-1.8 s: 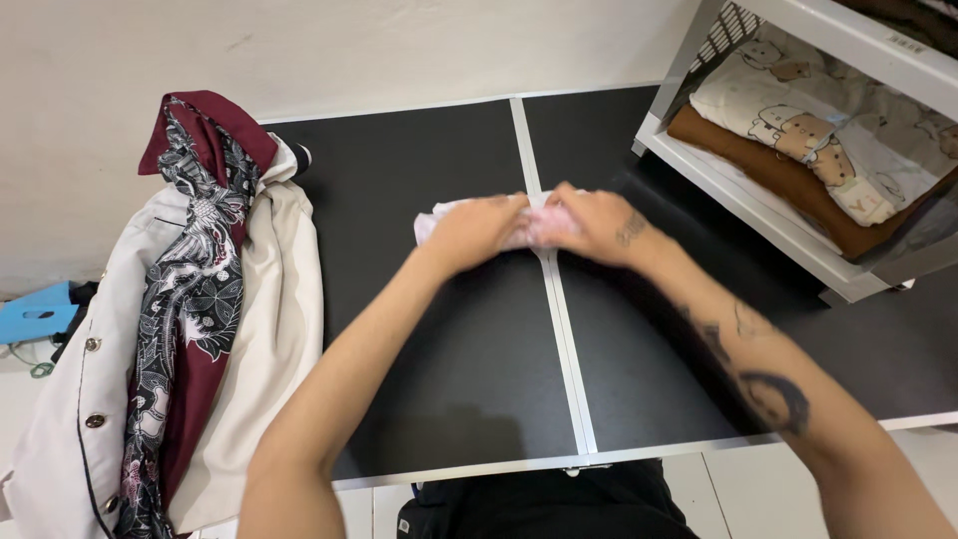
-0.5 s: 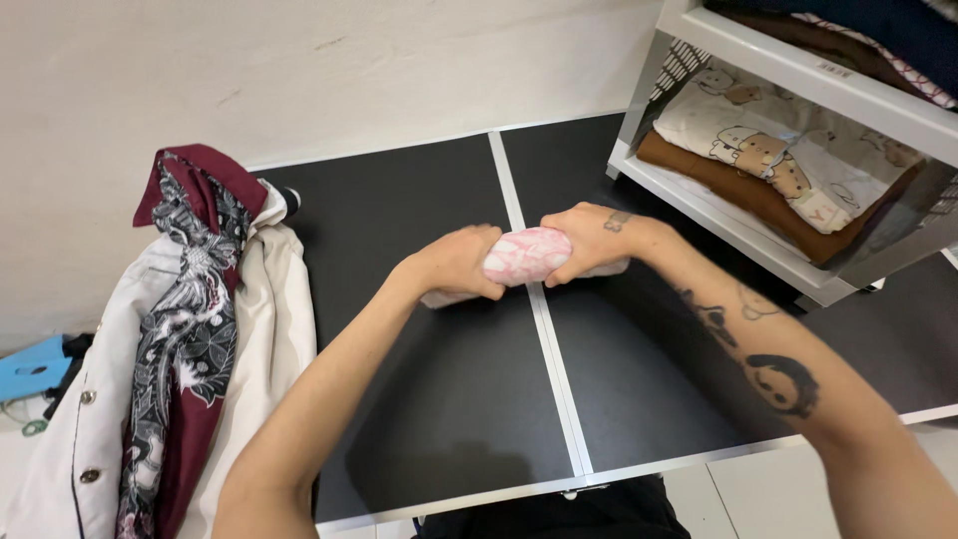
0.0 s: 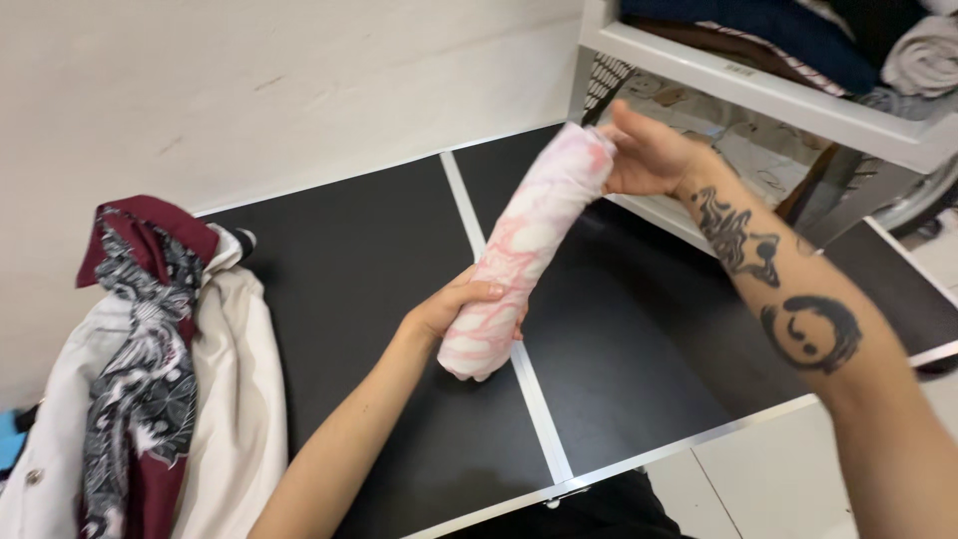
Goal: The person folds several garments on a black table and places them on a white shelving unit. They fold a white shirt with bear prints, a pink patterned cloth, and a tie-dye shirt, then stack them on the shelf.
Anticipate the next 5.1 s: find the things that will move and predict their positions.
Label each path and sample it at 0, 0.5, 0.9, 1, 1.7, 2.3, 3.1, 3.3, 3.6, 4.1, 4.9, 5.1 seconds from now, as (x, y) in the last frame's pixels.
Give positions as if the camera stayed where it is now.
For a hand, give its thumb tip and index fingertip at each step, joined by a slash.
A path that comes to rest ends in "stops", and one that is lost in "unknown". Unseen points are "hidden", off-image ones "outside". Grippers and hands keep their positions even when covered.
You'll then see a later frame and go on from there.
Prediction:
rolled pink tie-dye shirt: (527, 247) (742, 156) (871, 48) (885, 19) outside outside outside outside outside outside outside outside
left hand: (501, 291)/(525, 280) (663, 196)/(710, 233) (700, 134)/(710, 68) (715, 111)/(725, 29) (868, 49)/outside outside outside outside outside outside outside outside
right hand: (606, 110)/(551, 156) (810, 77)/(713, 60) outside outside outside outside outside outside outside outside (928, 70)/outside (943, 76)/outside

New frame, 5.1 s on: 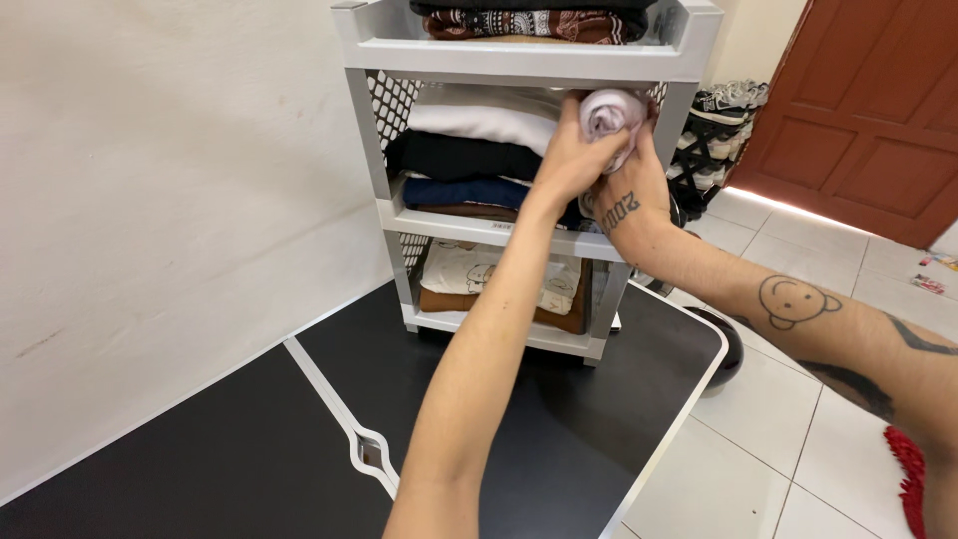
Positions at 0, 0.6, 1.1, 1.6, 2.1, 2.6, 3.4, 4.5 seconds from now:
rolled pink tie-dye shirt: (612, 120) (639, 102) (612, 113) (608, 112) (618, 112) (612, 101) stops
left hand: (627, 131)/(593, 102) (663, 112)/(623, 81) (575, 90)/(582, 82) (576, 69)/(598, 70) (586, 69)/(604, 73) (453, 175)/(460, 144) (482, 127)/(470, 71) (443, 204)/(428, 149)
right hand: (602, 192)/(607, 156) (607, 189)/(624, 164) (656, 188)/(691, 143) (609, 171)/(646, 116) (610, 177)/(648, 121) (557, 285)/(613, 218) (491, 180)/(528, 80) (486, 231)/(504, 154)

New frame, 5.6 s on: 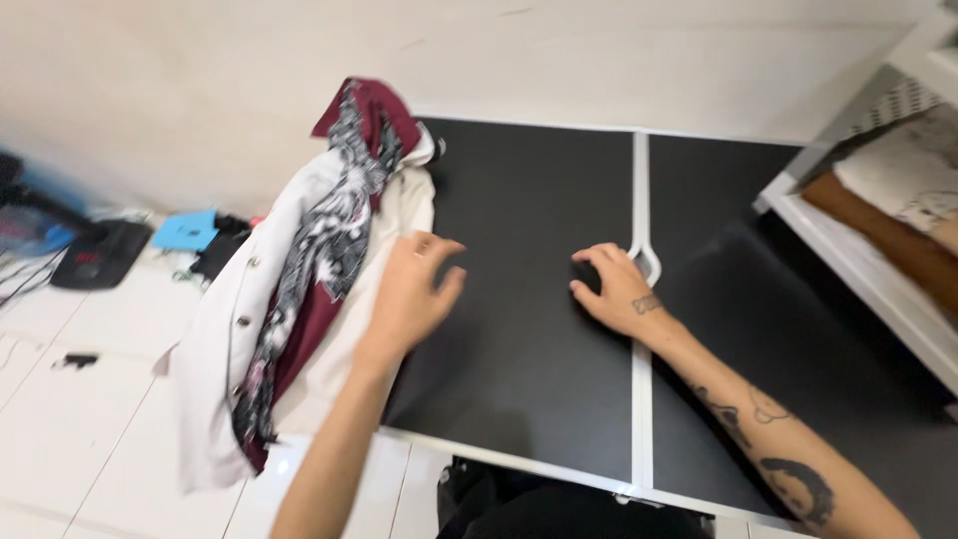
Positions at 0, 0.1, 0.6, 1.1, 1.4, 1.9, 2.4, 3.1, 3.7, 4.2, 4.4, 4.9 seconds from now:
maroon batik shirt: (326, 247) (326, 247) (330, 219) (396, 310) (521, 309) hidden hidden (138, 449) (331, 264) (338, 270) (334, 273) (333, 251)
cream trousers: (367, 292) (367, 292) (367, 292) (367, 292) (367, 292) (367, 292) (367, 292) (367, 292) (437, 290) (638, 324) (685, 341) (712, 359)
white buttoned shirt with black trim: (247, 314) (247, 314) (247, 314) (247, 314) (334, 300) (311, 287) (353, 441) stops
left hand: (458, 277)/(457, 253) (380, 265)/(371, 238) (348, 219)/(346, 214) (509, 355)/(509, 317) (380, 319)/(361, 272) (312, 309)/(319, 260) (425, 326)/(411, 272) (129, 225)/(34, 186) (368, 216)/(341, 152) (360, 213)/(338, 154) (358, 214)/(333, 153) (502, 289)/(511, 236)
right hand: (573, 286)/(575, 257) (567, 287)/(568, 258) (487, 267)/(491, 242) (499, 244)/(487, 241) (629, 214)/(617, 215) unknown

